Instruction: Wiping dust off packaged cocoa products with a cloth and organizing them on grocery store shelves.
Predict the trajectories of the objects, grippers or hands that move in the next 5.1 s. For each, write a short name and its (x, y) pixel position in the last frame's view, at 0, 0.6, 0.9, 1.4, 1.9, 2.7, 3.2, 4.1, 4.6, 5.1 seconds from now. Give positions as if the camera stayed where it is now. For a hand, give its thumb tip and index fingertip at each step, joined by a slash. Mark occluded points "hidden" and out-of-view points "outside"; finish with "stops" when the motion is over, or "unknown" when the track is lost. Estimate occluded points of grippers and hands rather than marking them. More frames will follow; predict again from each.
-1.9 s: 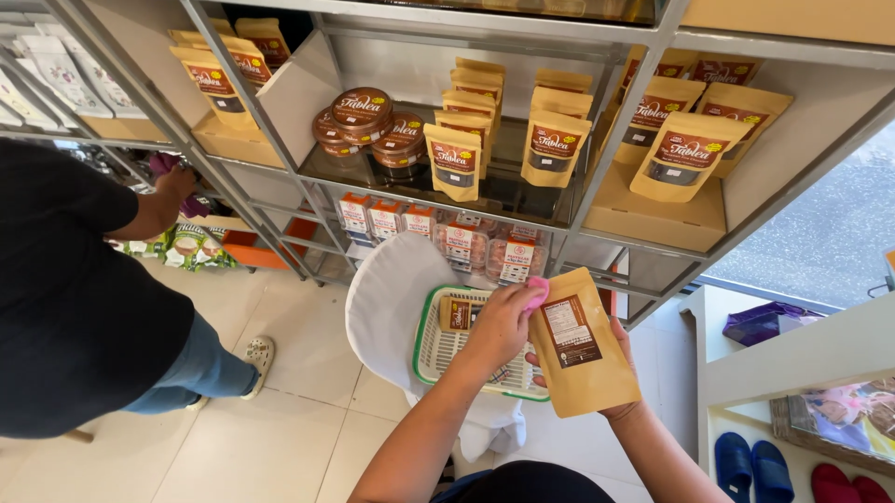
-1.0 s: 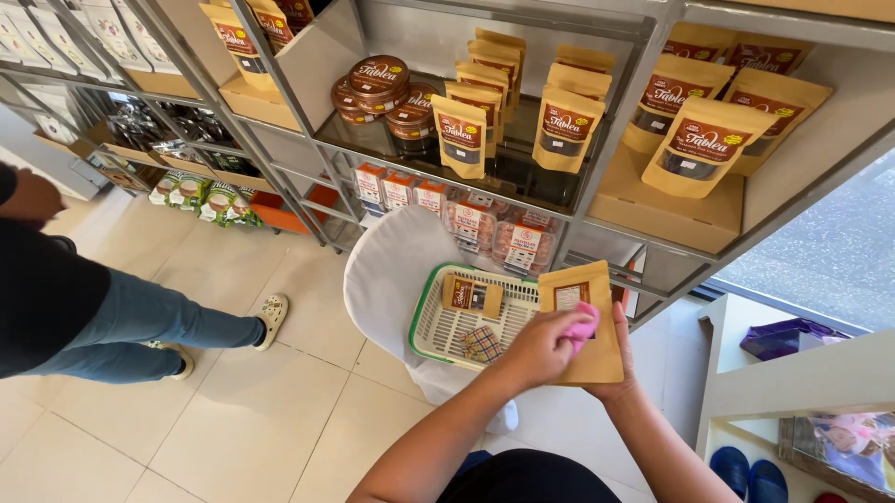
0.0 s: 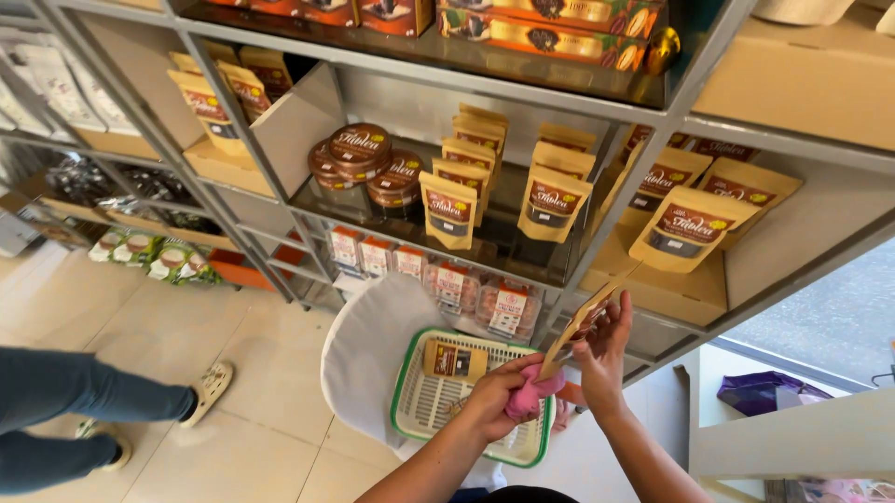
pink cloth: (530, 393) (483, 305) (491, 290) (509, 263) (523, 261) (516, 247) hidden hidden hidden hidden
kraft Tablea pouch: (580, 323) (550, 290) (537, 261) (537, 238) (549, 232) stops
left hand: (526, 375)/(544, 357) (478, 303)/(488, 301) (488, 289)/(497, 275) (506, 263)/(504, 233) (521, 257)/(521, 233) (516, 251)/(518, 221) (517, 257)/(524, 223) (515, 252)/(523, 221) (516, 253)/(524, 219) (520, 259)/(521, 221)
right hand: (576, 341)/(625, 294) (590, 293)/(585, 290) (572, 273)/(569, 268) (567, 252)/(562, 252) (578, 242)/(576, 242) (569, 247)/(583, 237) (564, 246)/(574, 235) (562, 246)/(571, 233) (566, 245)/(572, 232) (570, 246)/(581, 235)

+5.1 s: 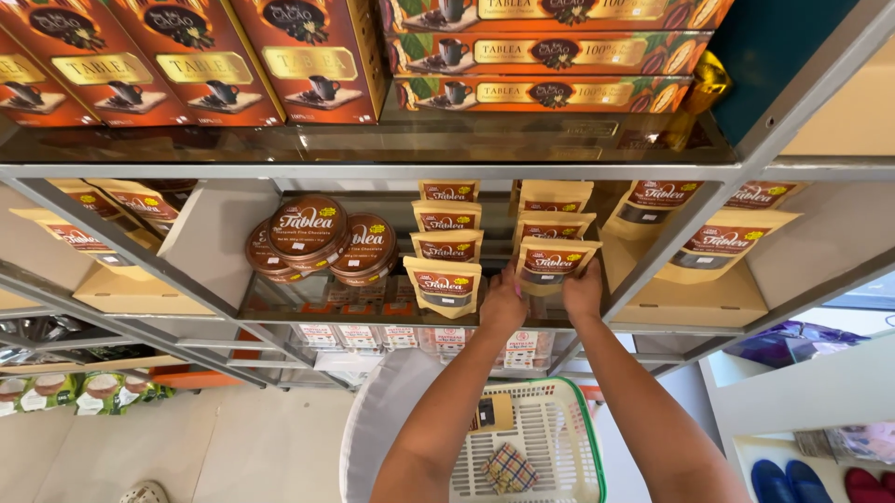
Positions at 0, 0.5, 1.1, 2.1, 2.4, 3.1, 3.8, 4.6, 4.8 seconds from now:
pink cloth: hidden (508, 348) (511, 479) outside outside (483, 446) (476, 425) (493, 423) (497, 429)
kraft Tablea pouch: (488, 414) (488, 414) (488, 414) (459, 431) (494, 470) outside outside outside outside
left hand: (524, 298)/(511, 256) (504, 357)/(494, 318) (502, 465)/(497, 452) outside outside/(460, 483) (492, 442)/(493, 435) (474, 403)/(479, 396) (503, 423)/(507, 413) (510, 437)/(511, 430)
right hand: (571, 267)/(578, 252) (554, 352)/(559, 327) (512, 451)/(511, 451) (505, 424)/(514, 429) (552, 439)/(550, 441) (587, 434)/(573, 425) (590, 415)/(566, 399) (600, 422)/(581, 413) (625, 423)/(605, 418)

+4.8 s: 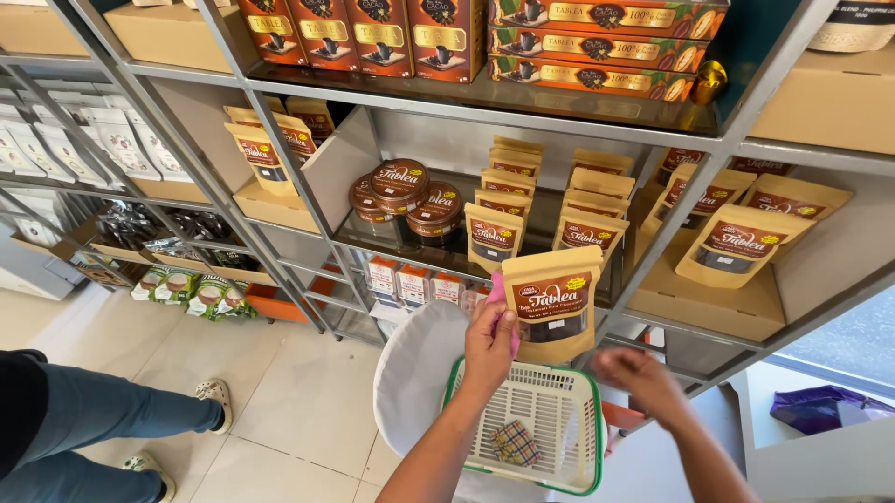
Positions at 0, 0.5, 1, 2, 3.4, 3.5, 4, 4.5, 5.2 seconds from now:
pink cloth: (503, 307) (530, 313) (542, 317) (551, 298) (590, 348) (607, 365) (586, 369) (545, 337) (543, 365)
kraft Tablea pouch: (552, 303) (584, 339) (593, 341) (590, 366) (578, 333) (577, 328) (593, 318) (611, 316) (612, 316)
left hand: (511, 312)/(513, 313) (540, 334)/(541, 331) (552, 337)/(550, 331) (563, 312)/(559, 296) (588, 382)/(595, 362) (592, 393)/(610, 381) (570, 392)/(591, 381) (534, 361)/(548, 345) (533, 338)/(564, 332)
right hand: (609, 359)/(596, 359) (635, 313)/(617, 304) (643, 312)/(640, 304) (629, 329)/(622, 328) (639, 316)/(628, 314) (640, 313)/(630, 313) (658, 308)/(649, 307) (677, 304)/(667, 301) (690, 299)/(678, 297)

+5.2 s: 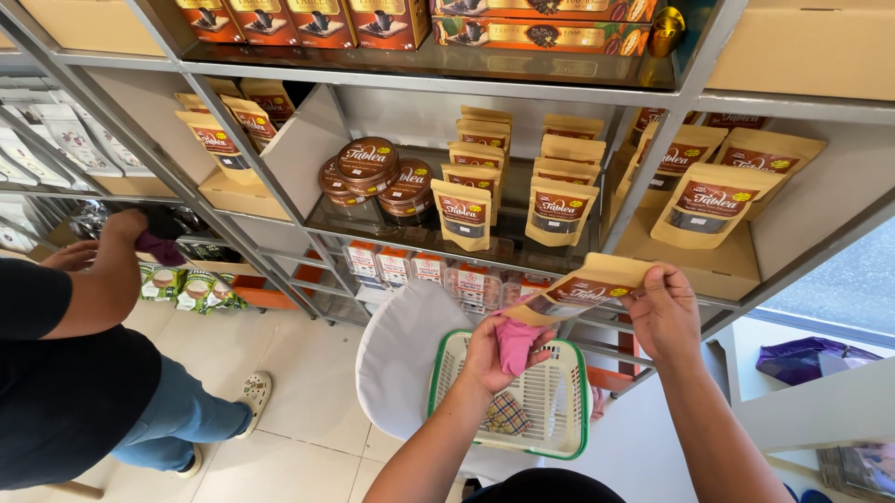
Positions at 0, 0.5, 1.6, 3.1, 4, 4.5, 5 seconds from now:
pink cloth: (515, 342) (544, 358) (554, 290) (570, 402) (521, 342) (511, 256) (516, 253)
kraft Tablea pouch: (580, 291) (623, 292) (549, 357) (649, 315) (618, 299) (554, 237) (548, 231)
left hand: (503, 316)/(535, 308) (547, 341)/(549, 330) (534, 315)/(550, 291) (557, 377)/(565, 366) (522, 332)/(518, 315) (514, 268)/(515, 238) (515, 262)/(517, 234)
right hand: (657, 271)/(646, 268) (638, 295)/(615, 271) (571, 331)/(515, 341) (682, 323)/(627, 291) (636, 304)/(630, 299) (588, 256)/(586, 254) (580, 252)/(581, 251)

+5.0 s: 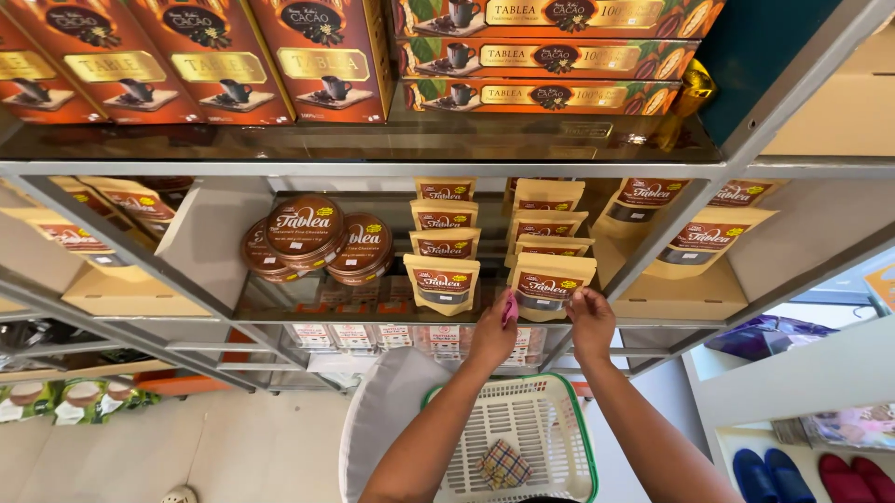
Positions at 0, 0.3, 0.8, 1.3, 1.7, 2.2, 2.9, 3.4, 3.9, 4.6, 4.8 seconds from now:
pink cloth: (510, 307) (512, 306) (511, 307) (494, 406) (472, 442) (444, 375) (424, 282) (426, 276) (451, 353) (467, 446) (458, 433)
pair of kraft Tablea pouches: (442, 275) (442, 275) (442, 275) (442, 275) (442, 275) (442, 275) (459, 275) (465, 269) (493, 348) (494, 450) (483, 435)
left hand: (512, 319)/(507, 285) (516, 316)/(512, 285) (515, 318)/(505, 288) (486, 389)/(489, 377) (457, 431)/(463, 425) (420, 352)/(436, 352) (429, 271)/(429, 256) (422, 257)/(429, 251) (451, 333)/(456, 329) (462, 431)/(456, 418) (453, 421)/(452, 417)
right hand: (577, 293)/(576, 290) (577, 292)/(577, 289) (577, 299)/(586, 283) (577, 366)/(572, 347) (542, 382)/(529, 373) (508, 299)/(503, 289) (484, 262)/(488, 251) (483, 252)/(486, 246) (516, 329)/(516, 324) (505, 421)/(507, 409) (494, 414)/(494, 409)

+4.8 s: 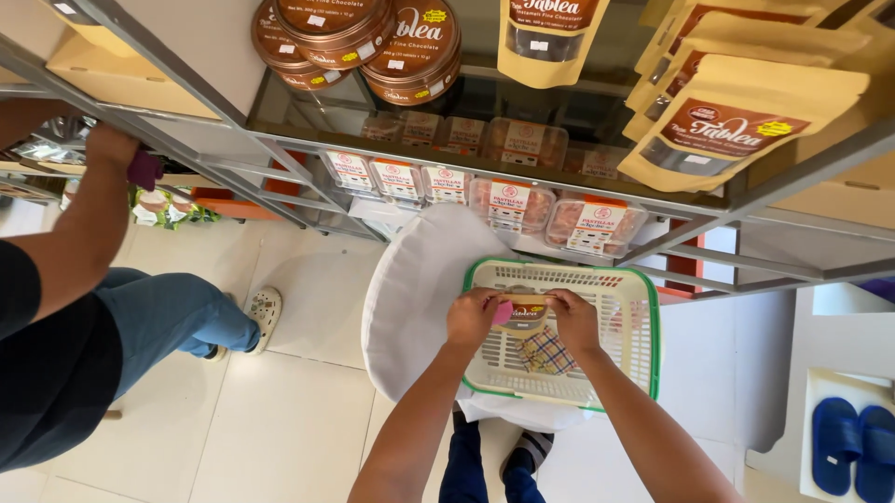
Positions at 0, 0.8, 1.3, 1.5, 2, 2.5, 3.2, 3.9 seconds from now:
pink cloth: (501, 312) (496, 306) (501, 331) (518, 336) (512, 366) (520, 239) (510, 31) (442, 133)
pair of kraft Tablea pouches: (523, 313) (517, 291) (511, 321) (508, 330) stops
kraft Tablea pouch: (548, 28) (548, 28) (548, 28) (548, 28) (548, 28) (548, 28) (541, 25) (472, 104)
kraft Tablea pouch: outside outside outside outside outside outside outside (539, 17)
left hand: (497, 298)/(497, 293) (491, 296)/(493, 284) (493, 317)/(490, 300) (506, 322)/(505, 312) (491, 335)/(506, 334) (510, 210)/(512, 199) (510, 2)/outside (422, 103)/(425, 104)
right hand: (547, 299)/(548, 293) (542, 300)/(541, 289) (554, 314)/(553, 301) (564, 320)/(561, 306) (588, 335)/(583, 320) (596, 199)/(594, 178) outside outside

